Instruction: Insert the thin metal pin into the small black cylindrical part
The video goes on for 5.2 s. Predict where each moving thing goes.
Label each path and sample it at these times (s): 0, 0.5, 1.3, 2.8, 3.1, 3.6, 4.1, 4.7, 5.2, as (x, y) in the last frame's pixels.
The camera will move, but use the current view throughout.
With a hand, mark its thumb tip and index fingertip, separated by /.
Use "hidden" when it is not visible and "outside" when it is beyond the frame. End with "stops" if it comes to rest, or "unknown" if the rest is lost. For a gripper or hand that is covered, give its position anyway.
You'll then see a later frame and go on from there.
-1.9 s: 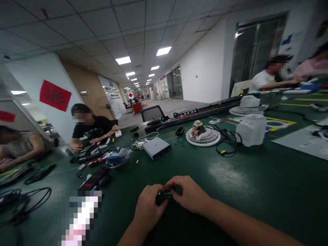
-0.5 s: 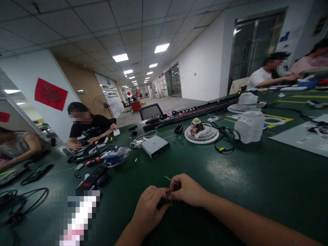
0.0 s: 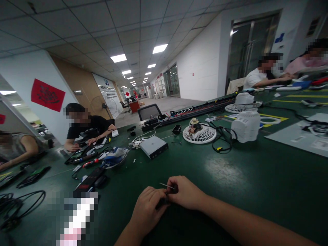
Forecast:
small black cylindrical part: (162, 202) (155, 190) (159, 196) (160, 197) (160, 198) (161, 198) (161, 201) (159, 198) (156, 192)
left hand: (167, 202)/(167, 200) (158, 192)/(157, 184) (162, 196)/(163, 190) (164, 199)/(163, 191) (165, 198)/(163, 196) (165, 199)/(162, 198) (165, 202)/(164, 202) (163, 197)/(163, 199) (160, 194)/(159, 185)
right hand: (169, 197)/(169, 194) (172, 184)/(170, 184) (172, 194)/(170, 195) (167, 188)/(163, 189) (167, 193)/(162, 191) (169, 191)/(166, 189) (168, 198)/(167, 192) (166, 194)/(166, 191) (171, 187)/(167, 188)

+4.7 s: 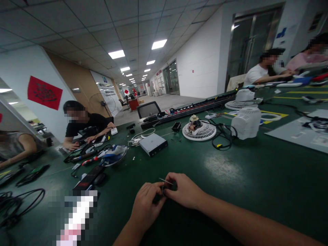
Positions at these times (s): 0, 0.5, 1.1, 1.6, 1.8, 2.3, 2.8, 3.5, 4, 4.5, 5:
small black cylindrical part: (159, 195) (156, 189) (158, 191) (159, 191) (158, 190) (162, 195) (161, 195) (161, 196) (157, 189) (159, 192) (161, 193)
thin metal pin tool with black handle: (169, 183) (169, 183) (171, 187) (172, 185) (175, 181) (173, 177) (172, 182) (171, 185) (171, 183) (173, 184) (174, 188)
left hand: (163, 194)/(163, 196) (159, 191)/(158, 182) (161, 193)/(161, 184) (162, 193)/(162, 185) (160, 191)/(161, 182) (165, 195)/(166, 191) (165, 197)/(167, 190) (165, 197)/(165, 196) (160, 191)/(157, 189) (162, 194)/(160, 193) (162, 196)/(163, 191)
right hand: (166, 191)/(166, 188) (171, 184)/(167, 185) (172, 188)/(167, 189) (174, 186)/(174, 190) (175, 183)/(179, 188) (168, 192)/(167, 190) (168, 190)/(167, 190) (169, 191)/(168, 189) (172, 184)/(170, 184) (173, 186)/(171, 186) (173, 191)/(172, 191)

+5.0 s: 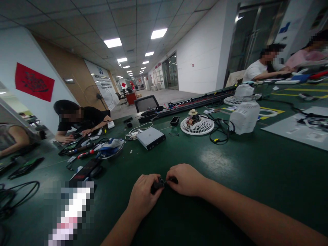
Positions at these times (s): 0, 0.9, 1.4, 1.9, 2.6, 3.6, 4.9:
thin metal pin tool with black handle: (170, 180) (168, 176) (168, 176) (168, 174) (168, 179) (167, 170) (169, 179)
left hand: (159, 187)/(159, 182) (157, 184)/(156, 178) (157, 183)/(157, 175) (163, 191)/(164, 180) (163, 190)/(165, 183) (158, 184)/(158, 177) (157, 184)/(159, 178)
right hand: (170, 183)/(168, 183) (168, 182)/(168, 178) (166, 178)/(164, 178) (168, 180)/(167, 180) (167, 184)/(165, 181) (169, 174)/(164, 172) (170, 180)/(166, 181)

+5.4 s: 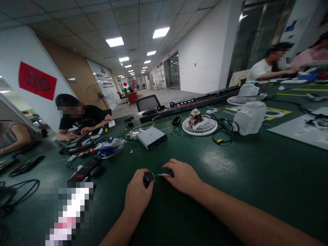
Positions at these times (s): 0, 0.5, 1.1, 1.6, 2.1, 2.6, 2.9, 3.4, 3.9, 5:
small black cylindrical part: (149, 178) (158, 184) (161, 188) (155, 182) (155, 183) (156, 184) (156, 183) (157, 184) (156, 183) (150, 179)
left hand: (152, 179)/(151, 174) (161, 189)/(162, 179) (165, 193)/(166, 183) (157, 184)/(157, 177) (157, 184)/(157, 178) (157, 185)/(159, 180) (158, 185)/(160, 180) (158, 186)/(160, 180) (158, 186)/(160, 180) (152, 180)/(152, 172)
right hand: (166, 174)/(163, 169) (166, 180)/(164, 179) (168, 187)/(168, 183) (169, 175)/(166, 173) (172, 177)/(168, 177) (172, 180)/(169, 180) (171, 180)/(168, 180) (172, 179)/(168, 180) (170, 179)/(168, 181) (162, 178)/(160, 174)

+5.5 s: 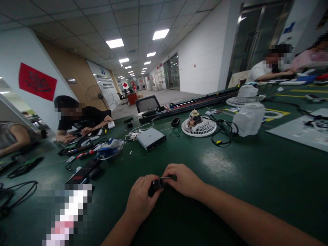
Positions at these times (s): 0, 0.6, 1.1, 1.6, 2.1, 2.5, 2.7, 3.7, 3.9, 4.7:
small black cylindrical part: (156, 186) (147, 180) (155, 188) (155, 190) (157, 189) (156, 185) (152, 182) (153, 185) stops
thin metal pin tool with black handle: (170, 178) (163, 180) (169, 175) (168, 175) (168, 173) (163, 176) (165, 172) (165, 178) (166, 177) (169, 180)
left hand: (158, 188)/(159, 181) (151, 182)/(148, 172) (160, 190)/(158, 186) (159, 191)/(159, 190) (160, 192)/(159, 196) (157, 187)/(157, 187) (154, 184)/(152, 181) (155, 186)/(155, 181) (156, 187)/(156, 181) (156, 185)/(157, 178)
right hand: (165, 181)/(162, 181) (164, 182)/(161, 179) (163, 183)/(161, 181) (163, 188)/(163, 179) (161, 190)/(159, 182) (160, 182)/(159, 176) (169, 173)/(164, 171) (171, 178)/(165, 180) (172, 176)/(166, 178) (172, 179)/(167, 181)

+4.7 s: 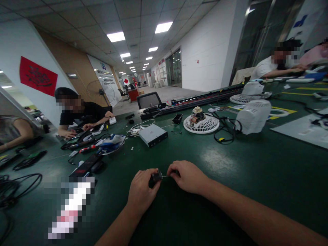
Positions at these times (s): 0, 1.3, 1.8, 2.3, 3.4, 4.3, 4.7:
thin metal pin tool with black handle: (171, 175) (172, 173) (172, 173) (173, 168) (172, 173) (172, 175) (169, 174)
left hand: (157, 180)/(158, 173) (156, 190)/(167, 185) unknown
right hand: (173, 174)/(168, 176) (171, 178)/(170, 174) (171, 178)/(170, 174) (169, 169)/(171, 170) (166, 178)/(164, 178) (165, 182)/(166, 179) (165, 179)/(165, 175)

